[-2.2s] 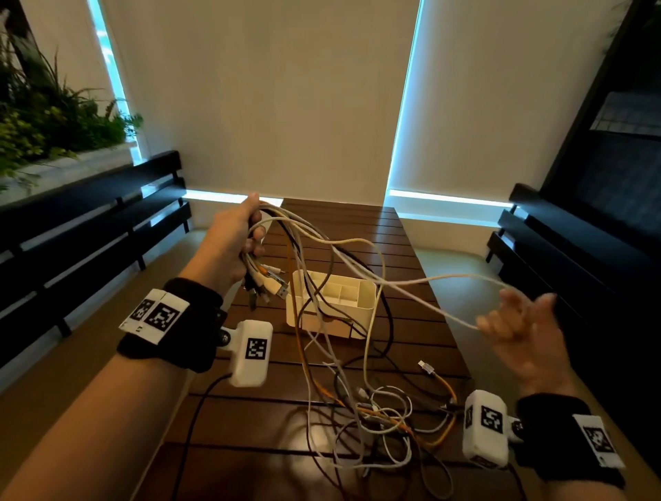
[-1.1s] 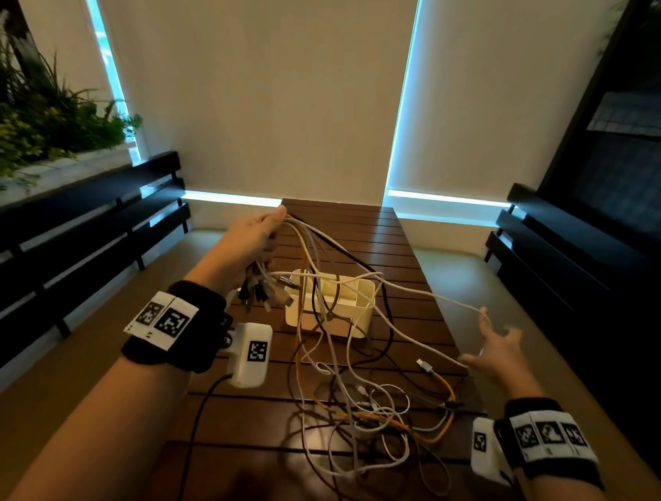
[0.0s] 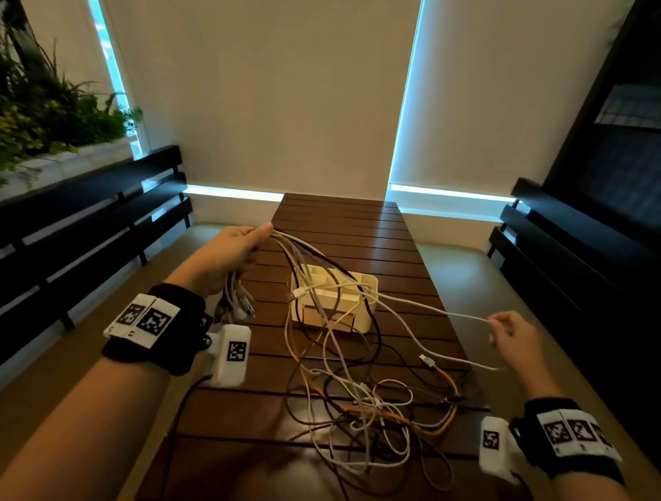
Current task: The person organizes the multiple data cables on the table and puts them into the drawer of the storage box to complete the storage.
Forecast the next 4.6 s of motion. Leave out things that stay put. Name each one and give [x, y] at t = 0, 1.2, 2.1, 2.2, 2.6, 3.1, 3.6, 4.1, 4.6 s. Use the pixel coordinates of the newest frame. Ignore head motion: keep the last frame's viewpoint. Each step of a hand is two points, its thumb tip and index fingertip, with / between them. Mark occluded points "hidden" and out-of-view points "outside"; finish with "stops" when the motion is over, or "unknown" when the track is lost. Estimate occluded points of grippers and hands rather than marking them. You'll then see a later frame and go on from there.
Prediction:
bundle of white, black and orange data cables: [328, 325] [351, 309] [334, 288] [332, 283] [332, 276] [345, 262] [330, 301] [332, 320] [313, 335]
left hand: [272, 221]/[267, 245] [349, 235]/[340, 261] [341, 218]/[325, 248] [342, 219]/[324, 245] [337, 214]/[324, 237] [382, 279]/[370, 246] [346, 243]/[337, 264] [344, 244]/[331, 278] [334, 265]/[315, 282]
right hand: [490, 322]/[487, 323] [335, 282]/[334, 250] [292, 315]/[309, 288] [292, 311]/[309, 285] [305, 309]/[308, 306] [318, 308]/[318, 292] [308, 347]/[310, 316] [335, 359]/[331, 357] [364, 324]/[354, 321]

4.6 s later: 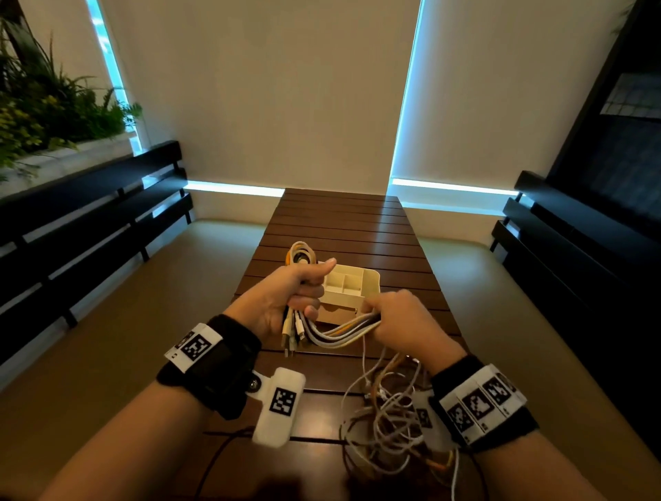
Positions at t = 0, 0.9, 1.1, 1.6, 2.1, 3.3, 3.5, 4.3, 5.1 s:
bundle of white, black and orange data cables: [315, 331] [335, 334] [333, 336] [334, 352] [339, 337] [346, 295] [339, 291] [337, 265] [394, 263]
left hand: [336, 259]/[317, 277] [353, 267]/[371, 297] [354, 274]/[369, 302] [381, 345]/[375, 323] [351, 360]/[365, 349] [368, 264]/[370, 283] [385, 304]/[376, 300] [355, 234]/[352, 249] [405, 219]/[399, 232]
right hand: [366, 319]/[356, 316] [343, 282]/[348, 269] [343, 284]/[341, 257] [340, 307]/[345, 254] [354, 354]/[340, 295] [318, 302]/[333, 283] [298, 343]/[319, 292] [342, 310]/[359, 284] [458, 300]/[458, 292]

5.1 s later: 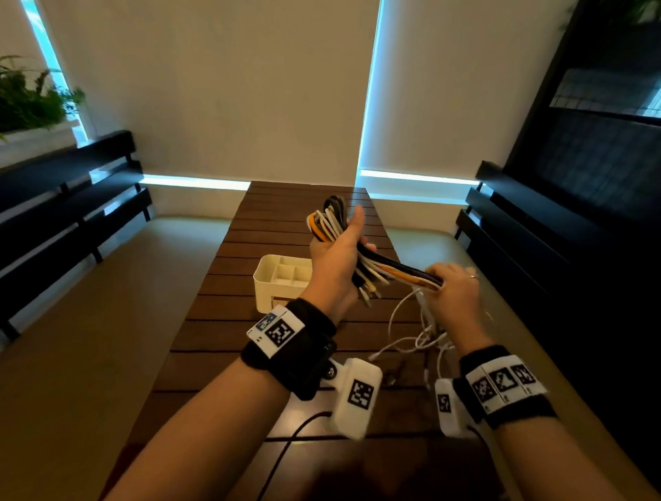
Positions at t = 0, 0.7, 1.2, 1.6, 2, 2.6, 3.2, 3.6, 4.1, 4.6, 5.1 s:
bundle of white, black and orange data cables: [356, 256] [461, 280] [525, 259] [492, 237] [431, 187] [378, 140] [328, 100] [260, 99] [261, 93] [321, 228] [303, 271]
left hand: [364, 211]/[358, 224] [473, 234]/[473, 261] [535, 210]/[532, 229] [503, 182]/[498, 204] [439, 125]/[433, 144] [381, 75]/[372, 96] [313, 20]/[309, 43] [223, 11]/[223, 32] [236, 2]/[235, 25] [343, 198]/[329, 196] [334, 228]/[318, 236]
right hand: [421, 290]/[421, 281] [611, 307]/[615, 305] [569, 343]/[576, 303] [537, 327]/[538, 337] [538, 347]/[549, 362] [479, 404]/[476, 359] [327, 335]/[345, 300] [352, 377]/[360, 367] [390, 355]/[381, 362] [294, 264]/[317, 218] [313, 361]/[317, 363]

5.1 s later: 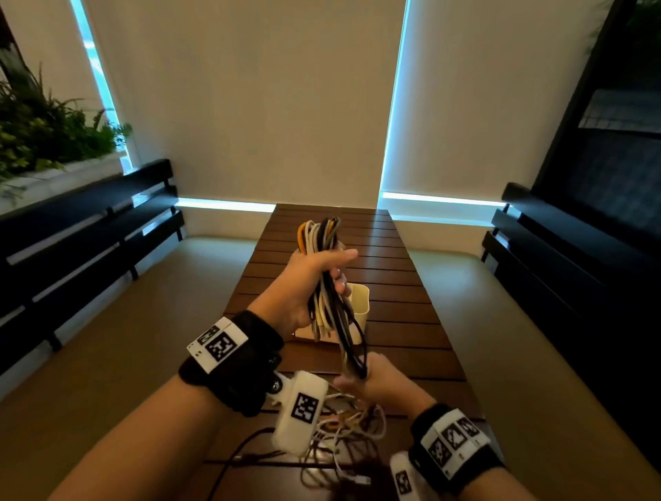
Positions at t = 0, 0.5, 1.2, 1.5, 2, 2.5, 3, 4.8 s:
bundle of white, black and orange data cables: [326, 294] [311, 304] [315, 333] [323, 350] [331, 376] [329, 381] [323, 361] [330, 308]
left hand: [357, 253]/[342, 262] [343, 272]/[324, 269] [345, 313]/[327, 309] [347, 340]/[328, 343] [368, 358]/[353, 373] [356, 387]/[360, 374] [337, 368]/[346, 367] [354, 300]/[350, 291]
right hand: [335, 385]/[338, 388] [354, 374]/[346, 353] [347, 367]/[346, 365] [341, 332]/[345, 324] [345, 325]/[341, 304] [344, 338]/[326, 292] [368, 369]/[353, 355] [370, 303]/[406, 296]

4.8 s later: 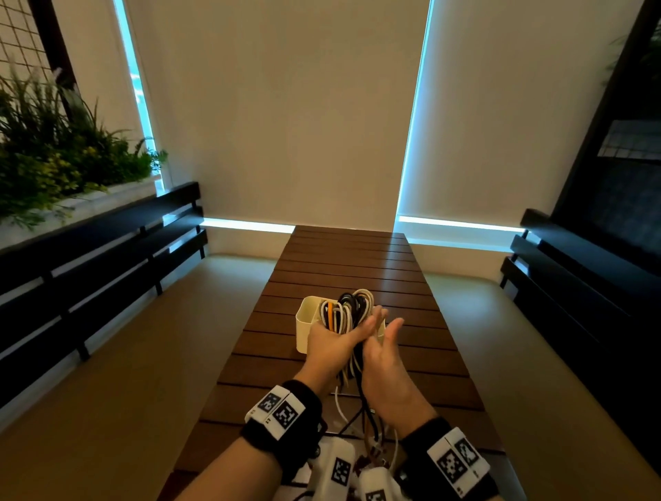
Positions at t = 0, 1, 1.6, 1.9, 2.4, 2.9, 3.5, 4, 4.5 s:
bundle of white, black and orange data cables: [349, 329] [344, 330] [341, 346] [343, 348] [321, 333] [306, 321] [307, 316] [315, 312] [310, 311]
left hand: [372, 322]/[368, 313] [367, 331]/[360, 315] [360, 330]/[356, 315] [364, 329]/[350, 318] [334, 301]/[328, 299] [304, 285]/[294, 284] [306, 284]/[298, 285] [320, 278]/[312, 277] [311, 272]/[300, 274]
right hand: [388, 325]/[422, 320] [332, 373]/[360, 318] [327, 385]/[343, 337] [322, 394]/[350, 333] [329, 425]/[330, 425] [367, 388]/[385, 361] [412, 365]/[407, 360] [386, 353]/[383, 339] [374, 419]/[372, 410]

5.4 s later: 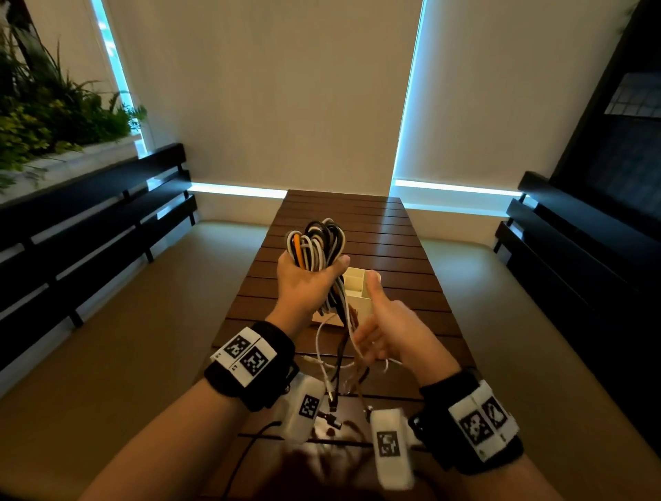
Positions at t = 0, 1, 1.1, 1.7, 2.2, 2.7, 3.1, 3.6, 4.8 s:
bundle of white, black and orange data cables: [325, 277] [335, 309] [335, 313] [349, 333] [358, 336] [351, 344] [344, 345] [324, 331] [335, 322]
left hand: [345, 258]/[337, 248] [353, 296]/[353, 299] [353, 301]/[353, 303] [369, 326]/[369, 329] [379, 333]/[381, 316] [374, 347]/[375, 319] [384, 346]/[380, 322] [335, 354]/[338, 331] [352, 312]/[350, 299]
right hand: [368, 269]/[348, 339] [339, 325]/[337, 332] [338, 326]/[332, 330] [361, 299]/[352, 306] [396, 281]/[345, 287] [356, 281]/[334, 296] [363, 292]/[335, 305] [416, 354]/[428, 334] [348, 297]/[352, 286]

